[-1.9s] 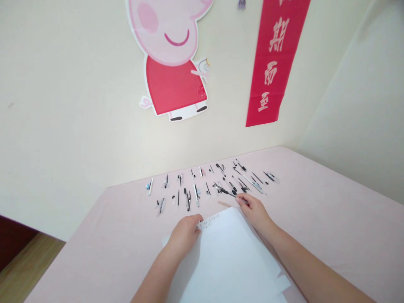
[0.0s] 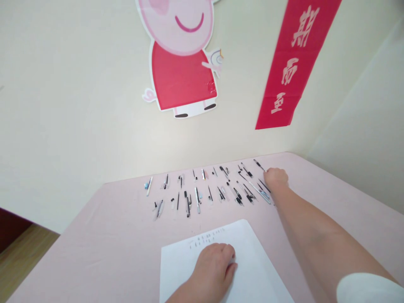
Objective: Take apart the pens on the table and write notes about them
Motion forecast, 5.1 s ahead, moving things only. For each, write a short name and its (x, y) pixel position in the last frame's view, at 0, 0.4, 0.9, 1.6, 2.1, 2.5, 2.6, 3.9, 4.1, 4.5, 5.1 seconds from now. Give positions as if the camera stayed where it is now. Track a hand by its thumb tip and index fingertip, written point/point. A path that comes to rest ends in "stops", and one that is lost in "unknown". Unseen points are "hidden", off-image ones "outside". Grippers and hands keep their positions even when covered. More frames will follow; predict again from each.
white sheet with short notes: (221, 267) (221, 267) (221, 267) (223, 283) (221, 289) (218, 297) (218, 296) (215, 281) (218, 282) (225, 286) (223, 286)
white sheet with longer notes: hidden hidden hidden outside outside (236, 243) (236, 242) (218, 231) (221, 230) (223, 231) (212, 233)
left hand: (232, 266)/(234, 262) (232, 266)/(234, 262) (232, 267)/(235, 263) (233, 268)/(237, 270) (225, 259)/(230, 259) (220, 255)/(225, 253) (217, 250)/(222, 250) (189, 229)/(192, 234) (194, 233)/(196, 231) (205, 244)/(206, 239) (239, 299)/(250, 286)
right hand: (267, 173)/(269, 174) (269, 175)/(268, 175) (264, 173)/(263, 171) (246, 219)/(248, 223) (245, 225)/(248, 226) (247, 240)/(250, 237) (248, 240)/(250, 237) (240, 225)/(240, 226) (242, 227)/(242, 229) (245, 226)/(245, 228) (246, 227)/(246, 228)

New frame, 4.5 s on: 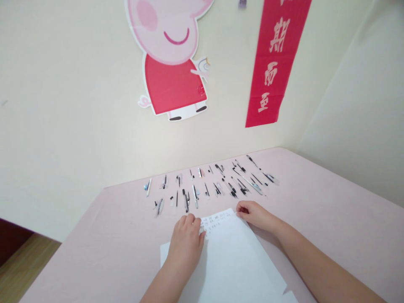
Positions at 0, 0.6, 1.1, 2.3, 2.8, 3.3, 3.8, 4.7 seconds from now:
white sheet with longer notes: (218, 219) (208, 222) (207, 221) (207, 221) (207, 221) (207, 221) (207, 221) (217, 221)
left hand: (202, 231)/(203, 228) (233, 273)/(242, 262) (231, 267)/(242, 266) (229, 268)/(241, 264) (229, 267)/(240, 263) (230, 267)/(241, 264) (233, 272)/(245, 262) (210, 234)/(208, 214)
right hand: (238, 214)/(238, 216) (239, 215)/(239, 216) (240, 216)/(240, 217) (271, 174)/(274, 173) (266, 174)/(270, 170) (275, 181)/(275, 179) (274, 202)/(271, 201) (265, 213)/(257, 209)

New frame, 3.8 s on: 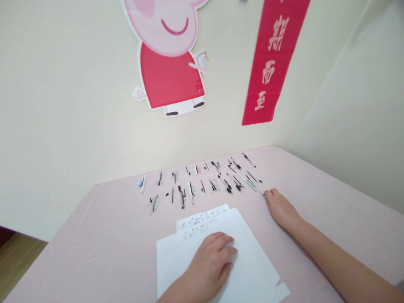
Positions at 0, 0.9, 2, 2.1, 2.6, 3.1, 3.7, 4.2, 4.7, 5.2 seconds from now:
white sheet with short notes: (215, 263) (213, 264) (192, 264) (187, 264) (179, 268) stops
white sheet with longer notes: (203, 217) (213, 217) (191, 220) (187, 220) (175, 227) stops
left hand: (229, 265)/(240, 254) (206, 229)/(204, 210) (176, 231)/(185, 215) (172, 232)/(180, 216) (219, 264)/(224, 236) (222, 274)/(232, 241) (219, 243)/(227, 236) stops
right hand: (267, 198)/(264, 197) (259, 208)/(251, 204) (233, 213)/(223, 209) (229, 213)/(220, 209) (220, 209)/(217, 205) (220, 211)/(218, 205) (230, 203)/(224, 204) (232, 207)/(230, 209) (232, 211)/(231, 212) (233, 212)/(232, 213)

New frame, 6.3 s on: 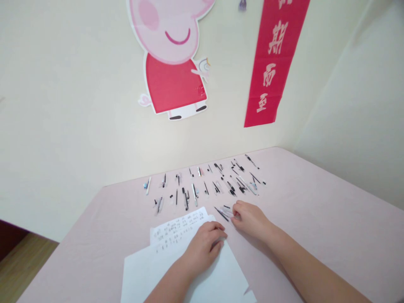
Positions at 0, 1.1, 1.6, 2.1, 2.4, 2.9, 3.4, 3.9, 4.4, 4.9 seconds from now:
translucent pen barrel: (229, 214) (216, 224) (211, 227) (203, 219) (205, 219) (207, 221) (209, 220) (210, 220) (205, 219) (204, 218)
left hand: (220, 244)/(230, 239) (215, 229)/(218, 225) (214, 228)/(217, 230) (207, 218)/(209, 219) (209, 218)/(211, 218) (211, 220)/(213, 218) (211, 222)/(213, 219) (211, 223)/(213, 220) (207, 220)/(209, 217) (207, 219)/(209, 217)
right hand: (234, 217)/(235, 217) (225, 223)/(223, 223) (243, 212)/(241, 215) (240, 216)/(236, 219) (227, 209)/(225, 211) (222, 211)/(223, 212) (221, 213)/(220, 215) (223, 211)/(219, 214) (232, 203)/(228, 203) (233, 208)/(229, 207)

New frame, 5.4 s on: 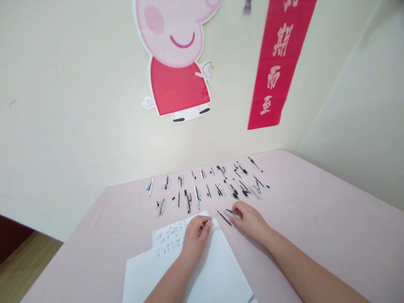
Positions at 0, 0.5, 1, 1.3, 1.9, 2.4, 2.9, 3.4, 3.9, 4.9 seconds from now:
short dark pen insert: (230, 211) (230, 210) (232, 207) (227, 214) (223, 218) (221, 219) (215, 222) hidden hidden hidden
right hand: (234, 217)/(234, 215) (234, 212)/(232, 212) (234, 209)/(233, 211) (229, 216)/(227, 218) (228, 219)/(224, 221) (225, 219)/(224, 221) (224, 220)/(224, 222) (231, 215)/(228, 216) (232, 222)/(227, 222) (232, 222)/(225, 222)

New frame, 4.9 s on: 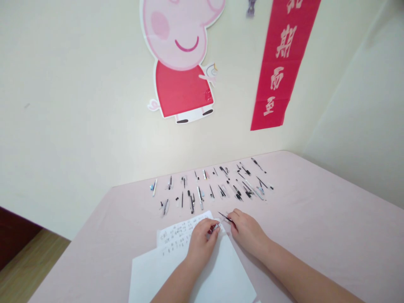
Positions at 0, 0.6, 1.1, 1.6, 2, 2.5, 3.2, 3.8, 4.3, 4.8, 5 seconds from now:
black ink refill: (226, 217) (243, 204) (243, 206) (237, 211) (231, 215) (231, 216) (231, 217) (229, 217) (224, 210) stops
right hand: (235, 222)/(228, 222) (236, 208)/(237, 209) (237, 209)/(236, 208) (233, 213)/(229, 213) (230, 216)/(228, 223) (230, 217)/(228, 224) (229, 218)/(232, 229) (229, 218)/(230, 229) (237, 211)/(231, 210) (233, 218)/(226, 217) (233, 218)/(225, 219)

